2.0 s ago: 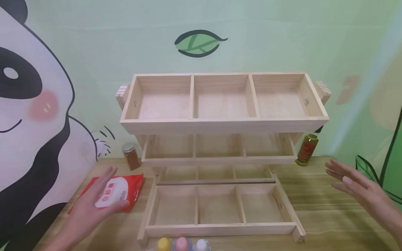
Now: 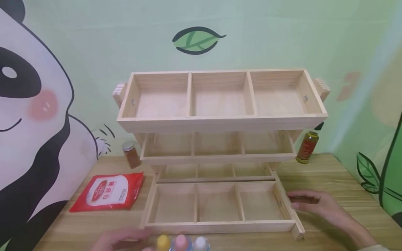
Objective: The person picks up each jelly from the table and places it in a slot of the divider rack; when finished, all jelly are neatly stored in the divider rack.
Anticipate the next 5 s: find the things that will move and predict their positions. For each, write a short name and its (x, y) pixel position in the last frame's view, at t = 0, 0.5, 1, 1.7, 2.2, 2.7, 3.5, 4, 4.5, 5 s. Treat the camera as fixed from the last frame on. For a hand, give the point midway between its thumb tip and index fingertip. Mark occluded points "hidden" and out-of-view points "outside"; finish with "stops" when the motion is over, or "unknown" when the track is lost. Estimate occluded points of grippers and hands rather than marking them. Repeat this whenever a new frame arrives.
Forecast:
pink jelly cup: hidden outside outside hidden hidden hidden (152, 210) (156, 199) (163, 196) (173, 198)
left hand: (151, 233) (151, 239) (151, 241) (153, 244) (155, 244) unknown

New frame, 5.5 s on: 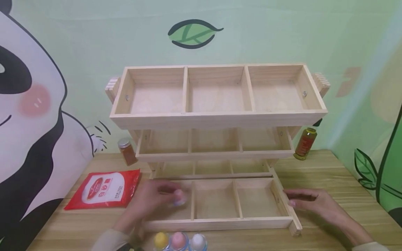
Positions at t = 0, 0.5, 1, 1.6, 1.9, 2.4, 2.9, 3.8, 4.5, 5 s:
left hand: (182, 186) (185, 186) (187, 188) (178, 186) (169, 200) (166, 220) (166, 226) (165, 226) (165, 232) (165, 234)

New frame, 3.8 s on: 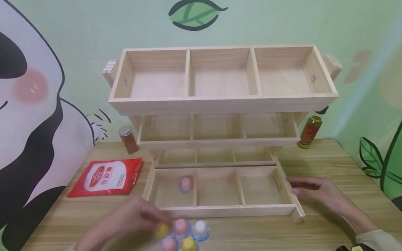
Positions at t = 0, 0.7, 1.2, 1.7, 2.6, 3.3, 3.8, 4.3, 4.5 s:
yellow jelly cup: (161, 229) (161, 231) (161, 232) (159, 230) (176, 198) (183, 192) (185, 197) stops
left hand: (168, 214) (168, 220) (167, 222) (164, 219) (178, 187) (184, 182) (187, 186) (189, 189) (190, 190)

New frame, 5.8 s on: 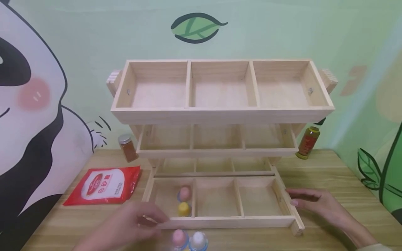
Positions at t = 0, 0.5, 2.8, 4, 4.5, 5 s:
pink jelly cup: hidden hidden (165, 247) (194, 201) (205, 192) (213, 192)
left hand: (168, 218) (164, 237) (177, 228) (194, 192) (204, 184) (212, 183)

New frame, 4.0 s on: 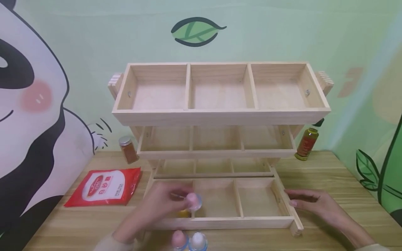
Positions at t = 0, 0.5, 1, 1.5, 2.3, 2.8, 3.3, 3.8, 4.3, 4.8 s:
pink jelly cup: (193, 202) (205, 193) (213, 193) (221, 187) (225, 190) stops
left hand: (194, 193) (204, 185) (212, 184) (219, 180) (223, 184) (225, 184) (225, 185) (224, 184) (224, 188) (202, 216)

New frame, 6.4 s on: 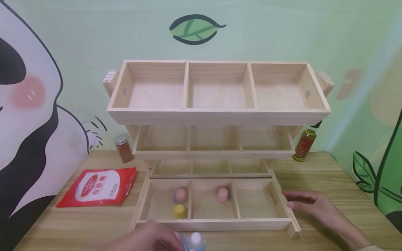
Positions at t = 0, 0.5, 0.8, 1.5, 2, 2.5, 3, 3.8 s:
yellow jelly cup: hidden hidden hidden hidden (192, 245) (213, 219) (221, 203) (226, 209)
left hand: (181, 249) outside outside outside (194, 236) (209, 209) (218, 194) (223, 198)

